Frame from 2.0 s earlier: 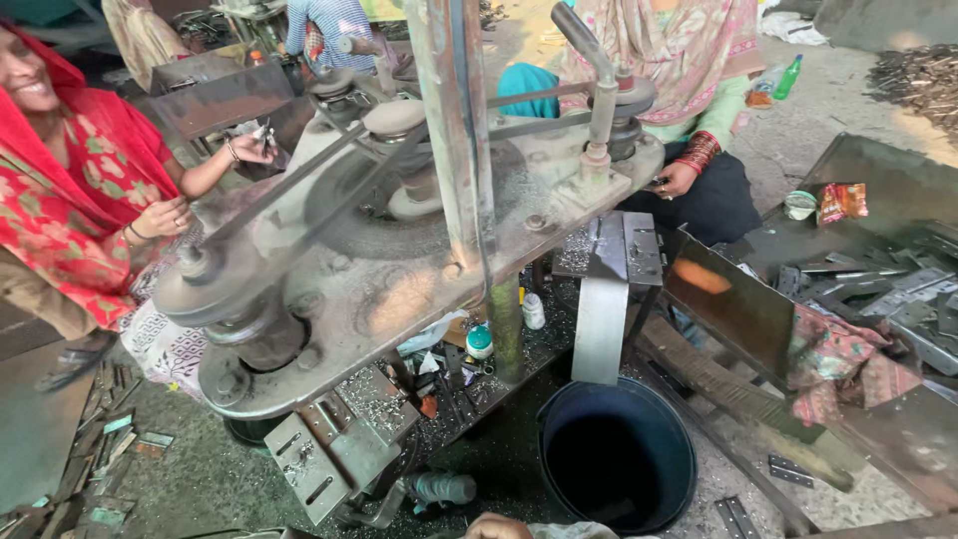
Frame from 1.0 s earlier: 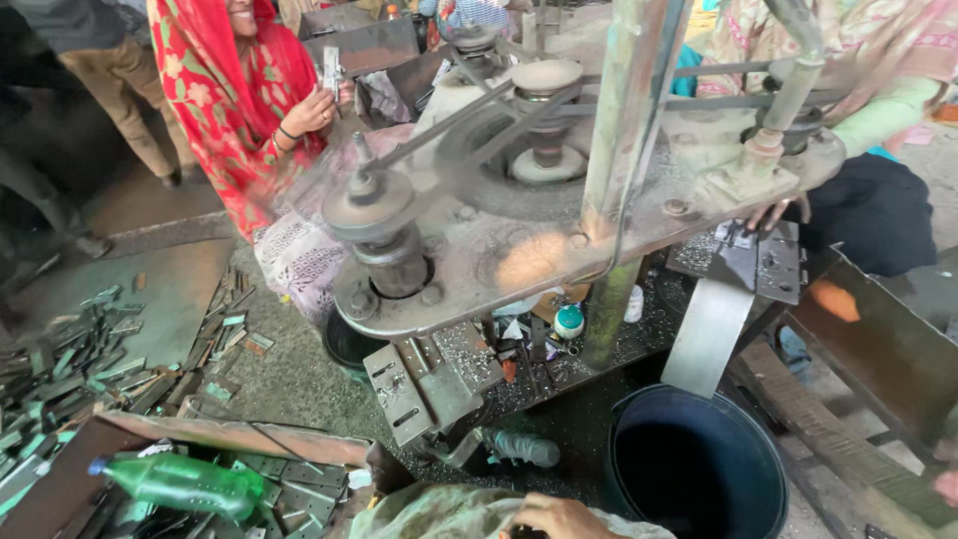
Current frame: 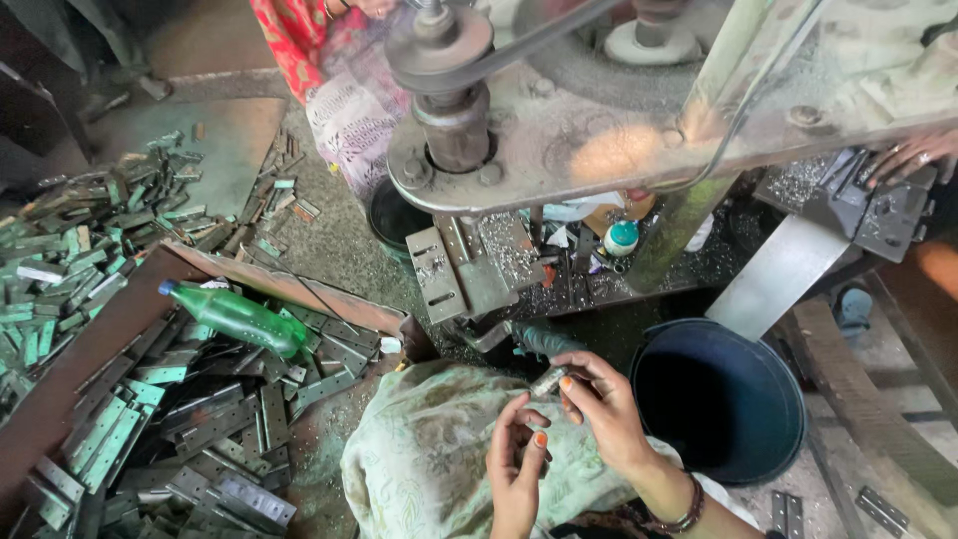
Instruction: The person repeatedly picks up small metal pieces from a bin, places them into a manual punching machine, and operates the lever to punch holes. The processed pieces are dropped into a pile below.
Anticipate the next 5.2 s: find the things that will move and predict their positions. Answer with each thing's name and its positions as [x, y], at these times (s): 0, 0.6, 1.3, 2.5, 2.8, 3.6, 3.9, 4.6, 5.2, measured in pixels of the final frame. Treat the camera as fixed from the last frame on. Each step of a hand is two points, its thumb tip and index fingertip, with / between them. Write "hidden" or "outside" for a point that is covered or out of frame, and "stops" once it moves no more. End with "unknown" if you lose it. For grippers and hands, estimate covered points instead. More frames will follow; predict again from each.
left hand: [542, 436]/[525, 400] [541, 424]/[533, 404] [539, 403]/[532, 372] [502, 421]/[484, 378] [423, 408]/[445, 367] [488, 414]/[461, 369] [508, 417]/[479, 370] [506, 434]/[488, 393] [266, 527]/[212, 515]
right hand: [564, 382]/[553, 365] [541, 417]/[523, 394] [550, 381]/[531, 375] [521, 395]/[507, 332] [505, 426]/[488, 390] [515, 412]/[500, 376] [523, 400]/[506, 376] [519, 397]/[508, 385] [479, 380]/[463, 359]

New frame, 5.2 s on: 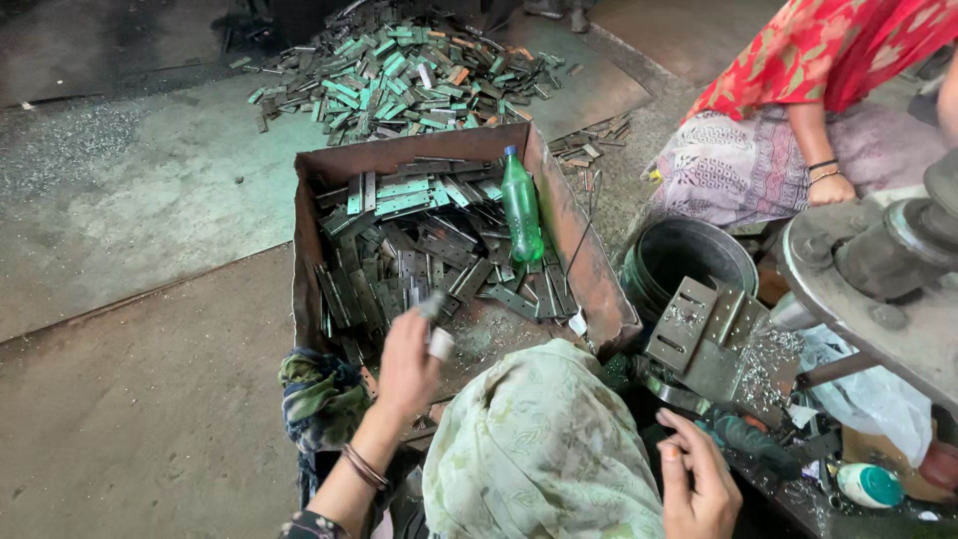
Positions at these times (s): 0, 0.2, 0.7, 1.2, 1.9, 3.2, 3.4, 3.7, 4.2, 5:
bent metal wire rake: [581, 240] [581, 240] [581, 240] [609, 225] [538, 189] [495, 310] [507, 320] [510, 269] [443, 244] [500, 315]
left hand: [436, 345]/[428, 304] [331, 276]/[301, 255] [300, 275]/[268, 272] [312, 281]/[283, 281] [316, 285]/[293, 284] stops
right hand: [670, 441]/[670, 411] [609, 399]/[614, 365] [557, 276]/[556, 240] [613, 205]/[621, 201] [570, 244]/[581, 244] [569, 333]/[541, 313] [582, 346]/[564, 327] [554, 312]/[554, 300] [481, 274]/[477, 259] [561, 346]/[552, 331]

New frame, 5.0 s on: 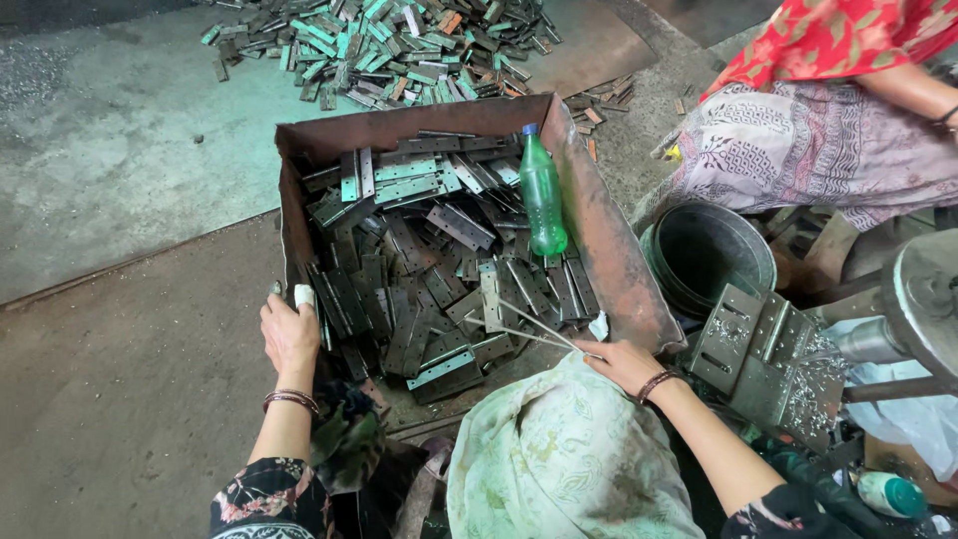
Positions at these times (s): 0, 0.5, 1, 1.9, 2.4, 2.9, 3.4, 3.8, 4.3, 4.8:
green plastic bottle with blue cap: [542, 193] [542, 193] [542, 193] [542, 193] [542, 193] [545, 195] [534, 224] [386, 317] [366, 347] [366, 347]
bent metal wire rake: [527, 328] [523, 242] [538, 290] [661, 241] [617, 232] stops
left hand: [304, 297]/[276, 295] [303, 300]/[273, 295] [300, 299]/[271, 294] [299, 300]/[273, 295] [298, 304]/[273, 298] [308, 307]/[282, 305] [314, 303]/[289, 301] [311, 298]/[280, 295] [309, 293]/[268, 290] [339, 298]/[320, 277]
right hand: [587, 356]/[576, 338] [548, 282]/[547, 265] [566, 327]/[563, 313] [694, 287]/[693, 270] [627, 228]/[638, 198] [532, 236]/[570, 193] [521, 258]/[534, 248] [394, 366]/[407, 322] [436, 347]/[426, 323] [682, 494]/[671, 473]

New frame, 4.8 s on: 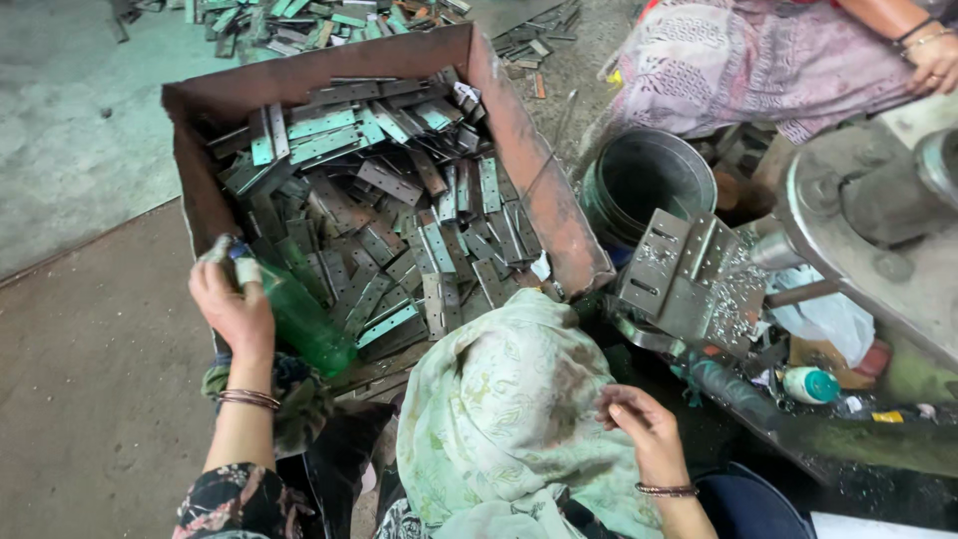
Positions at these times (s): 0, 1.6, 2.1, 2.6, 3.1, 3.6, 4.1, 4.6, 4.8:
machine lever with cloth-wrapped handle: [721, 385] [649, 389] [655, 385] [660, 385] [670, 394] [678, 401] [668, 394] [636, 417] [615, 419]
steel hinge with holes: hidden hidden hidden hidden [529, 269] [672, 300] [658, 318] [668, 298] [667, 296]
right hand: [612, 409]/[602, 392] [642, 415]/[662, 389] [644, 403]/[664, 383] [651, 401]/[672, 384] [663, 407]/[682, 390] [669, 410]/[686, 391] [660, 414]/[682, 395] [627, 443]/[654, 423] [607, 436]/[639, 414]

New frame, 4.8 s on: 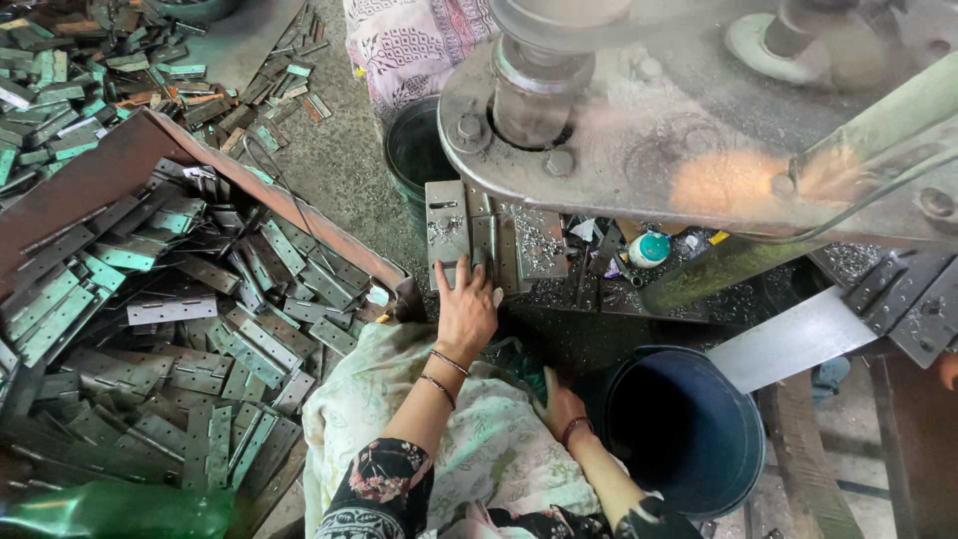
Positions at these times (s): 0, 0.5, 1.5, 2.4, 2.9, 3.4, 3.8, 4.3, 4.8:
machine lever with cloth-wrapped handle: [527, 377] [527, 371] [536, 374] [535, 369] [528, 358] [528, 358] [528, 355] [533, 377] [533, 379]
steel hinge with holes: [494, 252] [492, 237] [489, 217] [494, 272] [520, 307] [496, 272] [494, 259] [493, 253] [493, 236]
left hand: [494, 293]/[485, 275] [490, 272]/[481, 265] [482, 227]/[480, 222] [488, 311]/[483, 291] [492, 303]/[490, 298] [471, 289]/[456, 261] [498, 300]/[484, 283] [490, 290]/[483, 280] [489, 269]/[481, 263]
right hand: [529, 396]/[545, 359] [535, 397]/[550, 358] [540, 399]/[556, 359] [541, 392]/[552, 357] [541, 328]/[546, 308] [524, 301]/[521, 283] [532, 374]/[548, 324] [538, 397]/[551, 360] [538, 401]/[551, 361]

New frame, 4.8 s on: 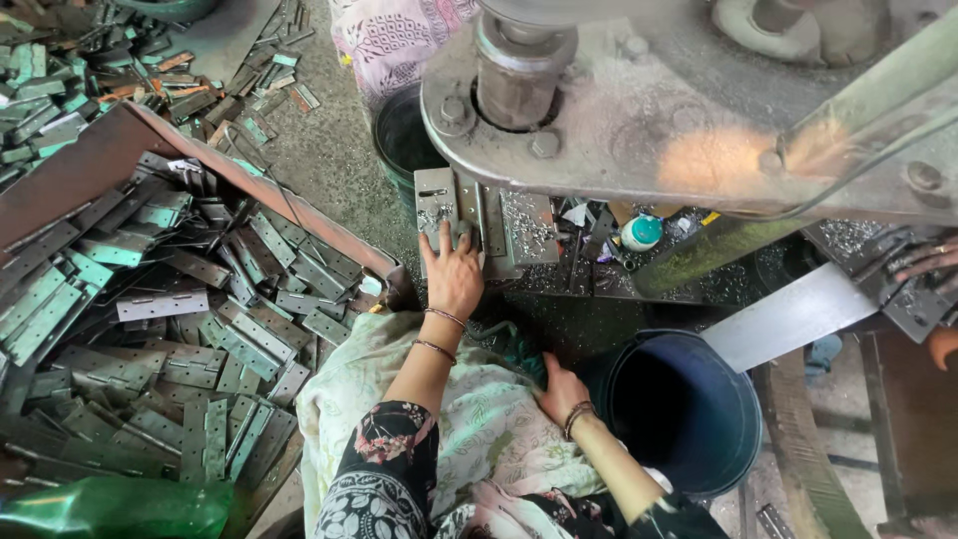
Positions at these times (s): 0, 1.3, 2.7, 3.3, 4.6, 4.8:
machine lever with cloth-wrapped handle: [527, 364] [534, 360] [561, 330] [542, 344] stops
steel hinge with holes: [484, 222] [476, 186] stops
steel hinge with holes: hidden hidden [239, 402] [336, 279] [494, 246] [492, 234]
left hand: [481, 255]/[472, 249] [481, 205]/[473, 204] [263, 412]/[256, 390] [330, 269]/[312, 248] [502, 287]/[488, 274] [494, 274]/[489, 267]
right hand: [533, 385]/[545, 346] [539, 379]/[555, 343] [566, 349]/[579, 324] [546, 368]/[561, 337] stops

